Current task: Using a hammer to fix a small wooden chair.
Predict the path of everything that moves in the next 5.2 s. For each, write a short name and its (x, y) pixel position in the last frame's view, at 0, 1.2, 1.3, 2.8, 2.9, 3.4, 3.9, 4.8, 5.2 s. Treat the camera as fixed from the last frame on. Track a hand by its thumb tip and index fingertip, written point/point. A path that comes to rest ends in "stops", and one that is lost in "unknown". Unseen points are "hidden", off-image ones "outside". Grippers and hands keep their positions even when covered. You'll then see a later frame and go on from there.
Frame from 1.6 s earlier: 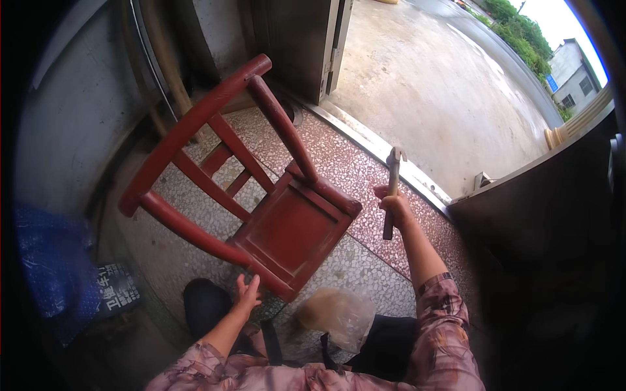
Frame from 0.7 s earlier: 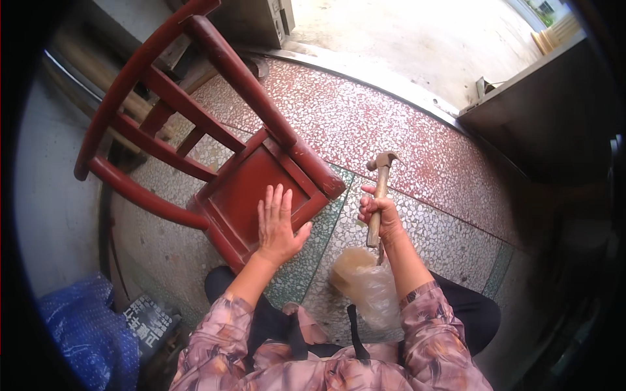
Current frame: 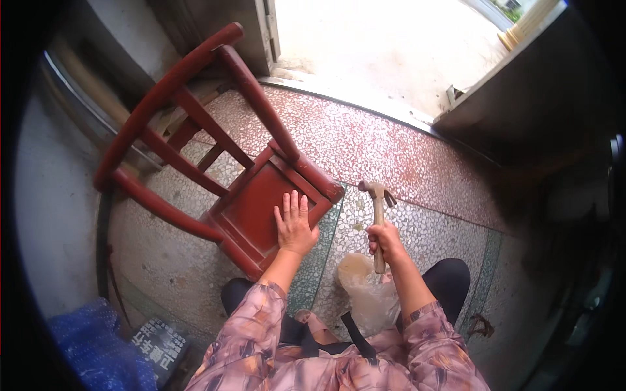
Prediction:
claw hammer with wooden handle: (379, 215) (374, 191) (373, 188) (393, 173) (395, 171) (387, 177) (380, 176) (373, 101) (342, 115)
right hand: (368, 228)/(374, 228) (372, 209)/(377, 206) (371, 206)/(376, 203) (388, 182)/(393, 181) (390, 185)/(394, 184) (382, 195)/(387, 190) (373, 196)/(379, 189) (365, 109)/(368, 114) (339, 127)/(341, 128)

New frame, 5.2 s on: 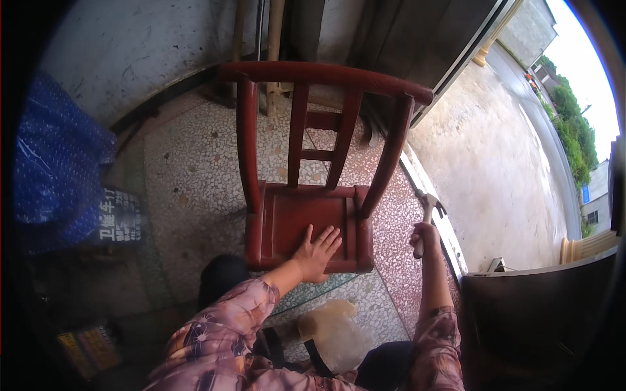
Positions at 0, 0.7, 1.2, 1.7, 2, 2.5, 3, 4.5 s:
claw hammer with wooden handle: (426, 218) (434, 265) (417, 290) (398, 289) (401, 307) (381, 307) (362, 305) (389, 309)
translucent plastic bag of nails: (336, 333) (336, 333) (336, 333) (336, 333) (336, 333) (337, 301) (328, 307) (319, 316)
right hand: (417, 224)/(417, 226) (421, 273)/(423, 274) (399, 296)/(402, 298) (378, 300)/(386, 298) (386, 321)/(389, 312) (367, 321)/(370, 313) (347, 310)/(348, 309) (374, 317)/(375, 315)

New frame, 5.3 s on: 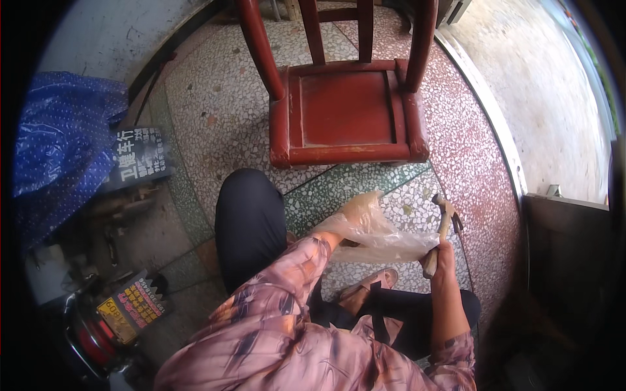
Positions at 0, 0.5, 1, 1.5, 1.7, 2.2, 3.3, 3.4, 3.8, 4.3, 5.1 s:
claw hammer with wooden handle: (443, 229) (442, 228) (446, 227) (444, 222) (443, 222) (434, 223) (440, 208) (445, 205) (457, 204) (483, 184) (432, 181)
translucent plastic bag of nails: (372, 232) (370, 234) (368, 225) (371, 219) (366, 222) (365, 223) (368, 219) (374, 219) (382, 221) (391, 224) (366, 222)
small metal nail: hidden hidden hidden hidden hidden hidden hidden hidden (378, 123) (375, 136) (367, 123)
left hand: (386, 207)/(384, 207) (376, 213)/(377, 199) (381, 199)/(384, 194) (363, 203)/(366, 199) (361, 219)/(363, 214) (363, 231)/(365, 226) (354, 241)/(355, 238) (356, 247)/(358, 244) (379, 132)/(380, 131) (378, 142)/(380, 140) (369, 124)/(371, 125)
right hand: (433, 237)/(427, 234) (433, 236)/(425, 234) (437, 230)/(430, 226) (433, 235)/(430, 228) (430, 235)/(425, 227) (420, 234)/(418, 229) (419, 220)/(425, 213) (424, 218)/(430, 213) (441, 227)/(450, 220) (458, 196)/(467, 196) (415, 203)/(423, 195)

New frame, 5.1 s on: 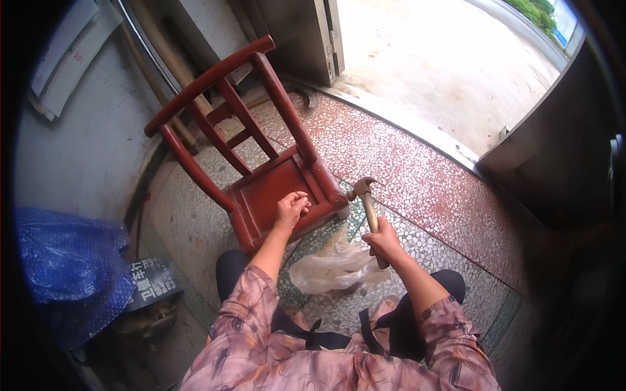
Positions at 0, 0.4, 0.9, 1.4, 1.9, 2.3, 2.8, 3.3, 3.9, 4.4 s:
translucent plastic bag of nails: (335, 267) (333, 266) (330, 277) (331, 284) stops
small metal nail: (304, 197) (321, 199) (324, 199) (324, 200) (327, 201) (329, 202) (329, 201) (328, 200) (334, 204) (338, 202)
left hand: (306, 197)/(308, 198) (324, 199)/(323, 198) (327, 202)/(326, 200) (328, 201)/(328, 200) (330, 202)/(330, 201) (330, 202)/(331, 202) (331, 202)/(331, 202) (330, 201)/(330, 201) (335, 203)/(334, 201) (338, 205)/(334, 204)
right hand: (365, 235)/(371, 226) (364, 235)/(370, 226) (363, 235)/(369, 227) (364, 234)/(368, 227) (360, 234)/(368, 228) (362, 234)/(368, 226) (363, 235)/(368, 227) (363, 233)/(368, 226) (362, 236)/(371, 227) (366, 249)/(375, 234)

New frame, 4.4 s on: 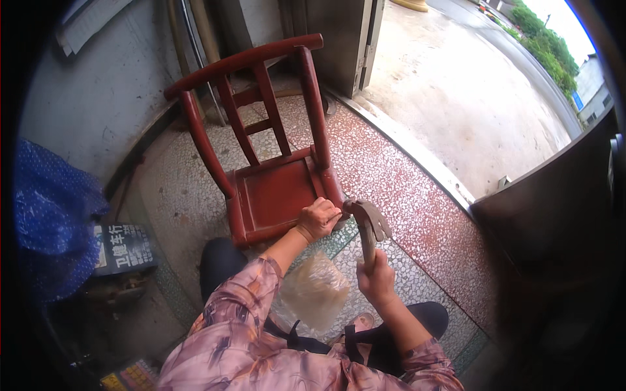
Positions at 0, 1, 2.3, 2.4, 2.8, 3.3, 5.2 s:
claw hammer with wooden handle: (368, 239) (377, 231) (374, 240) (368, 239) (378, 238) (380, 236) (385, 239)
left hand: (339, 216)/(336, 214) (339, 220)/(338, 207) (345, 219)/(345, 200) (346, 220)/(346, 198) (346, 216)/(347, 199) (347, 215)/(349, 199) (349, 215)/(343, 195)

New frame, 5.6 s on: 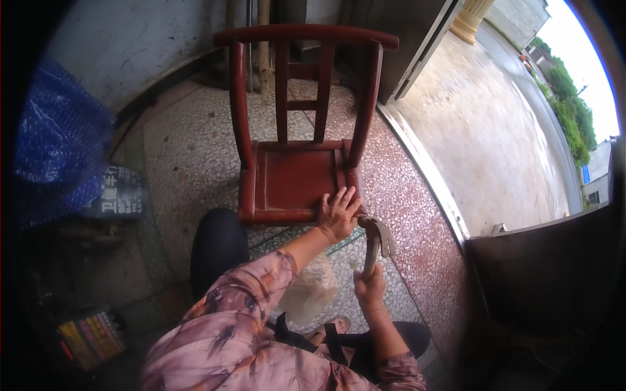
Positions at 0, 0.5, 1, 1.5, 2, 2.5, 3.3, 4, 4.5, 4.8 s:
claw hammer with wooden handle: (373, 249) (375, 248) (380, 248) (385, 249) (386, 250) (368, 248) (370, 244) (371, 244) (373, 245) (386, 245)
left hand: (357, 218)/(358, 198) (368, 217)/(362, 183) (364, 219)/(363, 186) stops

